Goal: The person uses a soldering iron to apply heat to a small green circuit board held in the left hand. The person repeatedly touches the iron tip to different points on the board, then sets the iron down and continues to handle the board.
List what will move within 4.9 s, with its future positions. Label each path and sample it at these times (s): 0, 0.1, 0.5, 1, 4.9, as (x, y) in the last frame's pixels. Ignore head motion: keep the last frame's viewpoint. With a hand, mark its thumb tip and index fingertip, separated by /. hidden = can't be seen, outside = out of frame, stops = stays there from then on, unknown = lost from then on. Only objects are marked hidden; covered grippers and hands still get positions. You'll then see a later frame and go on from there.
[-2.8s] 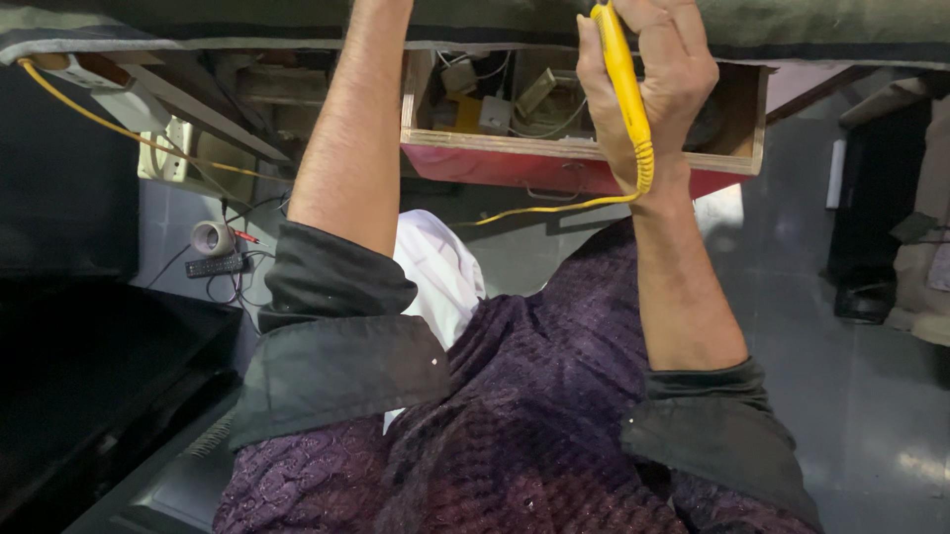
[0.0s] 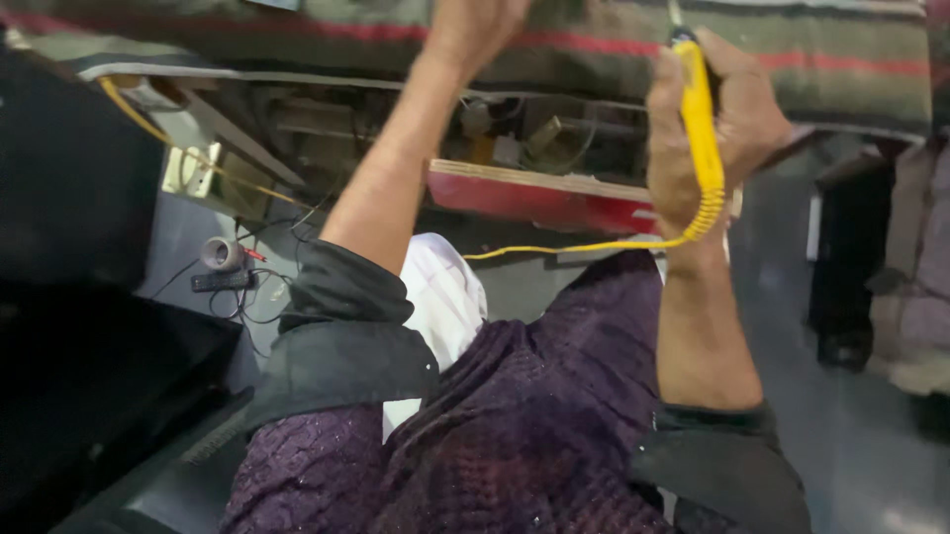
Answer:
yellow soldering iron: (698, 111) (716, 103) (711, 67) (596, 4) outside
small circuit board: hidden hidden outside (541, 2) outside
right hand: (670, 54)/(699, 38) (688, 39)/(714, 23) (680, 6)/(706, 6) outside (800, 28)/(793, 45)

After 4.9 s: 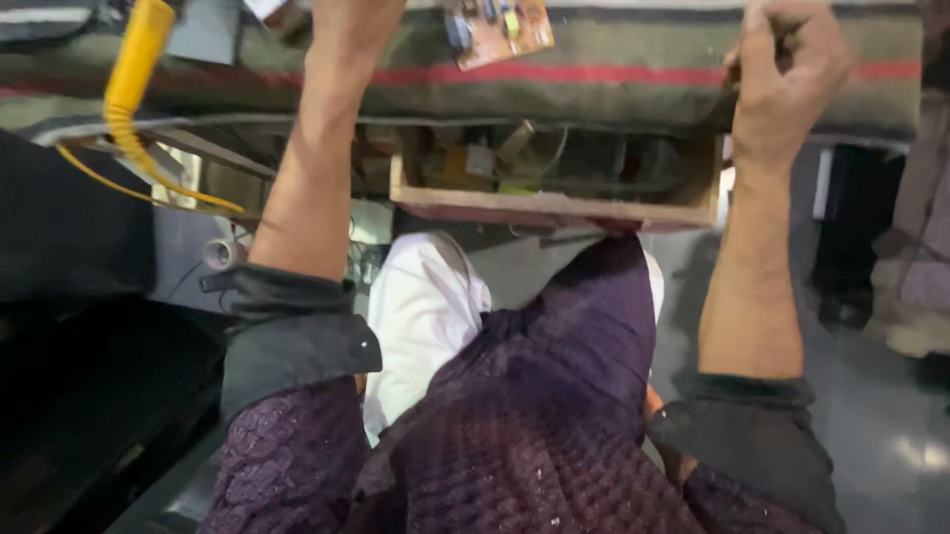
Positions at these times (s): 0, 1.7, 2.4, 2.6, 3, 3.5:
wooden drawer with red front: (557, 193) (570, 251) (580, 172) (579, 157) (586, 157) (568, 154)
right hand: (760, 14)/(754, 31) (580, 324)/(591, 316) (593, 185)/(630, 170) (608, 161)/(642, 151) (611, 158)/(642, 143) (615, 154)/(650, 138)

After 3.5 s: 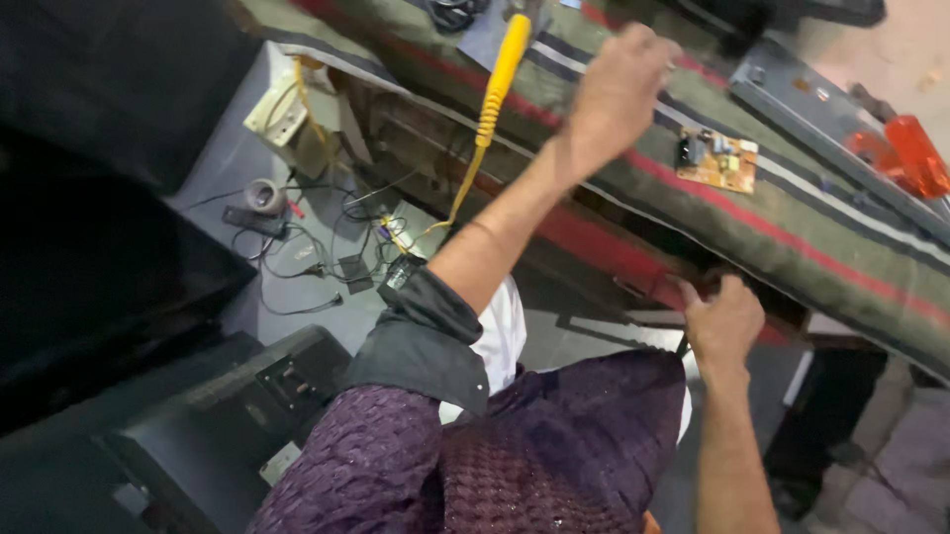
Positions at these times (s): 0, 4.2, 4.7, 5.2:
wooden drawer with red front: (631, 264) (666, 250) stops
left hand: (650, 72)/(669, 55) (603, 50)/(616, 36) outside (689, 138)/(704, 69)

